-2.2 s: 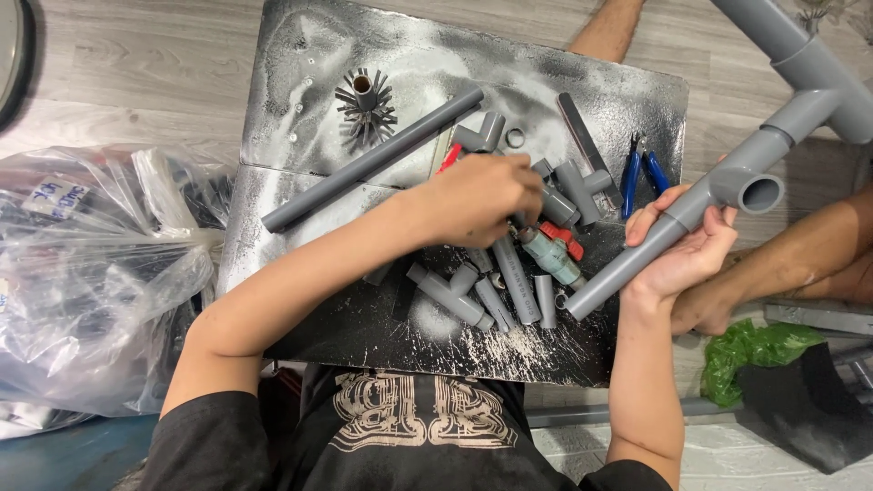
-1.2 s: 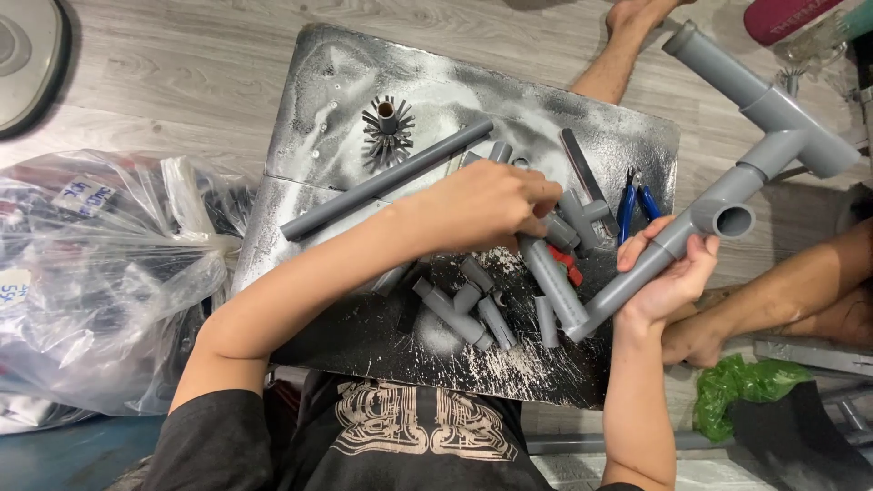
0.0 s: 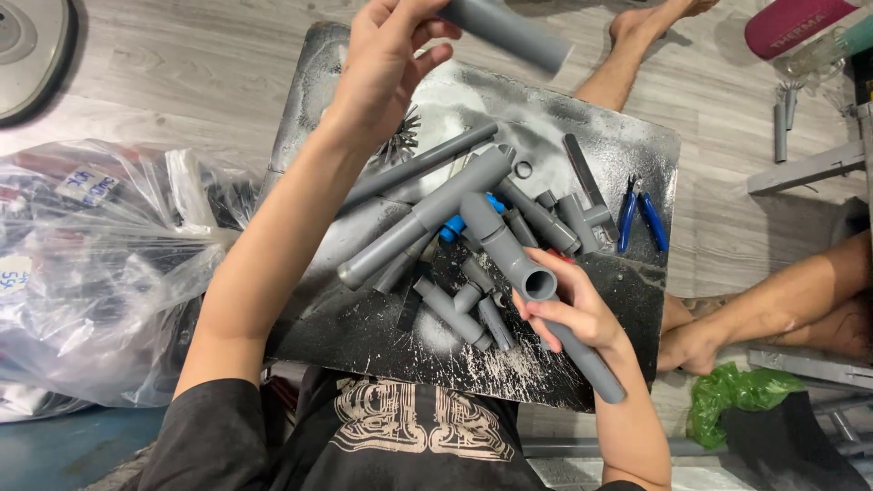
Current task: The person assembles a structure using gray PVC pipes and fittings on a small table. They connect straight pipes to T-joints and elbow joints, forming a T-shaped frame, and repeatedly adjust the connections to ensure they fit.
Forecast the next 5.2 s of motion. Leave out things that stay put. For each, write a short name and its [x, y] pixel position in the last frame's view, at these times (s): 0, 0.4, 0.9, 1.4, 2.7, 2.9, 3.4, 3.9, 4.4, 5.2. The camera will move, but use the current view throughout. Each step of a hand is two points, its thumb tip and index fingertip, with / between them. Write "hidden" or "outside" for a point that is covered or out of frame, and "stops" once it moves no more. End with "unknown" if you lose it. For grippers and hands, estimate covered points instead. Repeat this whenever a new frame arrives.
T-shaped gray PVC pipe assembly: [502, 248] [485, 266] [482, 267] [485, 263] [497, 259] [497, 259] [498, 258] [500, 255] [514, 247] [520, 243]
straight gray PVC pipe: [498, 27] [473, 80] [510, 116] [530, 120] [547, 117] [545, 113] [554, 110] [553, 106] [571, 108] [576, 108]
left hand: outside/[445, 2] [467, 22]/[506, 21] [529, 115]/[542, 80] [532, 126]/[554, 86] [536, 117]/[549, 134] [536, 115]/[550, 129] [538, 109]/[558, 126] [537, 109]/[561, 120] [538, 119]/[564, 132] [533, 118]/[566, 96]
right hand: [532, 310]/[512, 249] [521, 324]/[493, 263] [523, 323]/[494, 264] [530, 319]/[499, 263] [539, 310]/[507, 262] [538, 312]/[505, 262] [540, 310]/[509, 261] [545, 310]/[511, 258] [553, 302]/[525, 250] [556, 301]/[524, 245]

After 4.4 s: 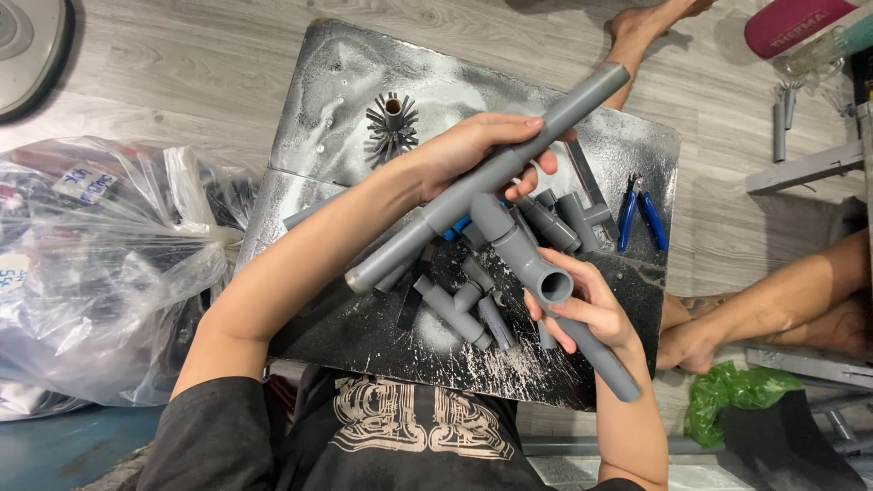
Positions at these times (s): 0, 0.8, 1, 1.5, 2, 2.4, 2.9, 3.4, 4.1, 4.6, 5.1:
T-shaped gray PVC pipe assembly: [514, 248] [520, 244] [520, 246] [521, 246] [521, 244] [516, 247] [516, 250] [636, 188] [709, 171] [703, 170] [699, 171]
straight gray PVC pipe: [572, 110] [576, 110] [580, 110] [573, 115] [575, 115] [571, 119] [564, 122] [746, 112] [826, 166] [816, 162] [810, 162]
gray PVC pipe with wide coupling: [543, 221] [543, 221] [543, 221] [543, 221] [543, 221] [543, 221] [543, 221] [543, 221] [543, 221] [546, 249] [526, 258]
pale green valve with red handle: [558, 266] [558, 266] [558, 266] [558, 266] [558, 266] [558, 266] [558, 266] [558, 266] [558, 266] [555, 284] [530, 304]
left hand: [538, 121]/[565, 134] [534, 120]/[566, 98] [537, 123]/[571, 88] [534, 132]/[564, 130] [533, 134]/[584, 103] [536, 129]/[568, 121] [532, 132]/[562, 122] [521, 140]/[526, 121] [517, 251]/[566, 214] [510, 274]/[551, 237] [492, 278]/[539, 257]
right hand: [553, 303]/[525, 251] [555, 302]/[524, 247] [556, 303]/[523, 247] [558, 302]/[522, 248] [558, 300]/[525, 245] [553, 304]/[520, 252] [553, 304]/[522, 248] [624, 256]/[616, 216] [687, 216]/[685, 209] [681, 215]/[679, 199] [677, 214]/[676, 198]

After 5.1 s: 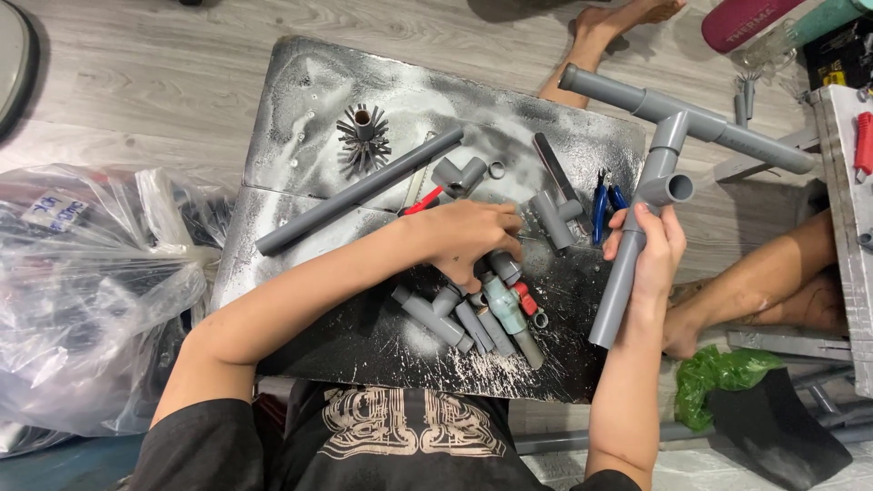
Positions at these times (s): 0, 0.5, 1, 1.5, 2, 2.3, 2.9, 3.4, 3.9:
T-shaped gray PVC pipe assembly: [660, 164] [656, 163] [644, 164] [661, 164] [648, 166] [615, 169] [555, 172] [554, 167] [532, 165]
straight gray PVC pipe: [761, 149] [757, 148] [738, 145] [765, 154] [748, 150] [708, 145] [621, 138] [618, 138] [592, 126]
gray PVC T-joint: [555, 218] [555, 218] [555, 218] [555, 218] [554, 216] [532, 206] [455, 190] stops
gray PVC pipe with wide coupling: [499, 261] [503, 250] [492, 244] stops
left hand: [470, 282]/[514, 258] [506, 247]/[521, 221] [483, 189]/[509, 181] [534, 178]/[553, 185] [521, 212]/[536, 195] [493, 195]/[511, 180] [429, 194]/[438, 177] [431, 188]/[440, 172] [429, 185]/[440, 169]
right hand: [643, 207]/[641, 191] [641, 207]/[640, 186] [633, 205]/[628, 191] [642, 204]/[641, 188] [631, 203]/[627, 195] [586, 214]/[604, 203] [541, 216]/[574, 238] [561, 203]/[567, 219] [577, 207]/[566, 192]

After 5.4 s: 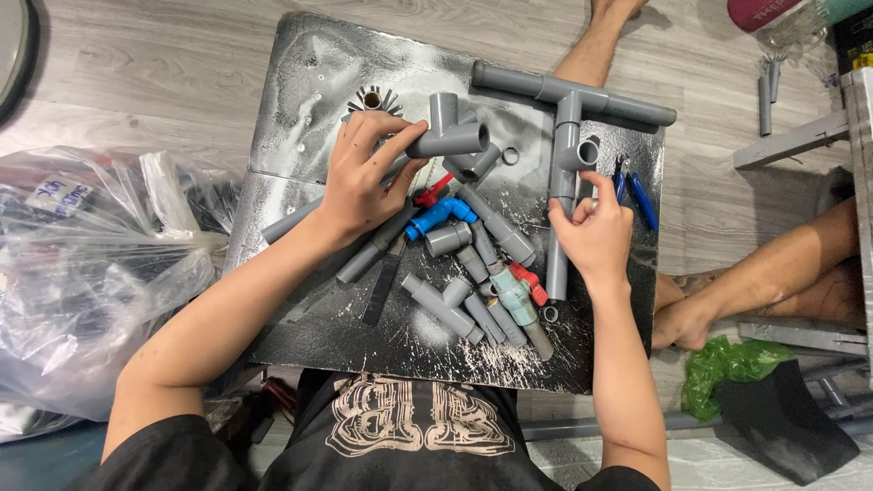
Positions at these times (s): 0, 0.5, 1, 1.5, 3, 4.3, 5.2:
gray PVC T-joint: [447, 132] [461, 159] [497, 233] [501, 225] [508, 220] [507, 230] [543, 207]
left hand: [424, 146]/[427, 119] [433, 163]/[442, 144] [464, 223]/[473, 215] [459, 210]/[474, 199] [446, 189]/[468, 164] [470, 235]/[463, 236] [456, 191]/[452, 195]
right hand: [559, 206]/[582, 176] [579, 201]/[585, 182] [502, 251]/[512, 230] [520, 241]/[524, 230] [526, 238]/[533, 224] [522, 252]/[534, 234] [543, 206]/[559, 184]

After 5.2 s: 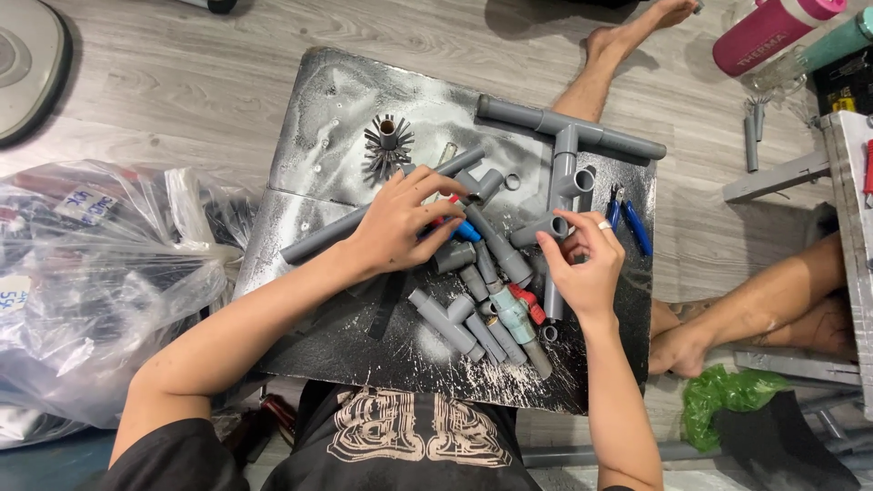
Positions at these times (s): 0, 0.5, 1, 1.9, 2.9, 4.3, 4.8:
left hand: [461, 215]/[458, 217] [447, 210]/[469, 201] [448, 211]/[467, 201] [492, 323]/[518, 335] [476, 288]/[511, 293] [480, 345]/[523, 320] [476, 311]/[522, 307]
right hand: [542, 231]/[558, 210] [540, 237]/[544, 212] [543, 265]/[521, 250] [493, 292]/[509, 263] [513, 286]/[525, 273] [501, 289]/[500, 290] [514, 301]/[520, 281]

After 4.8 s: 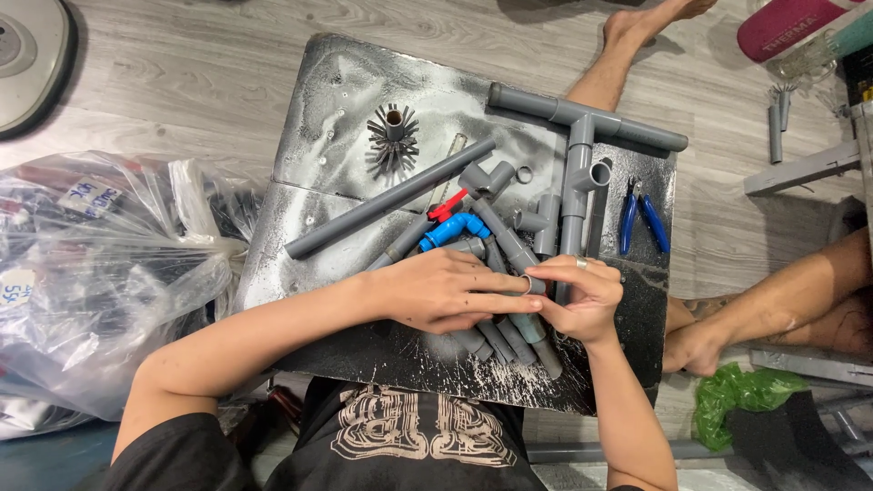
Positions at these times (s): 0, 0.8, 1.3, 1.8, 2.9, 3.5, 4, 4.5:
gray PVC T-joint: [543, 222] [542, 222] [541, 223] [543, 224] [521, 206] stops
left hand: [485, 307]/[532, 303] [467, 239]/[498, 246] [463, 216]/[491, 215] [451, 202]/[480, 188] [453, 210]/[473, 190] [457, 216]/[479, 199] [487, 273]/[505, 259] [498, 271]/[507, 266]
right hand: [524, 296]/[530, 276] [556, 232]/[554, 214] [544, 234]/[547, 211] [560, 230]/[561, 219] [540, 242]/[545, 239] [549, 234]/[556, 236] [510, 271]/[521, 270] [506, 272]/[511, 278]

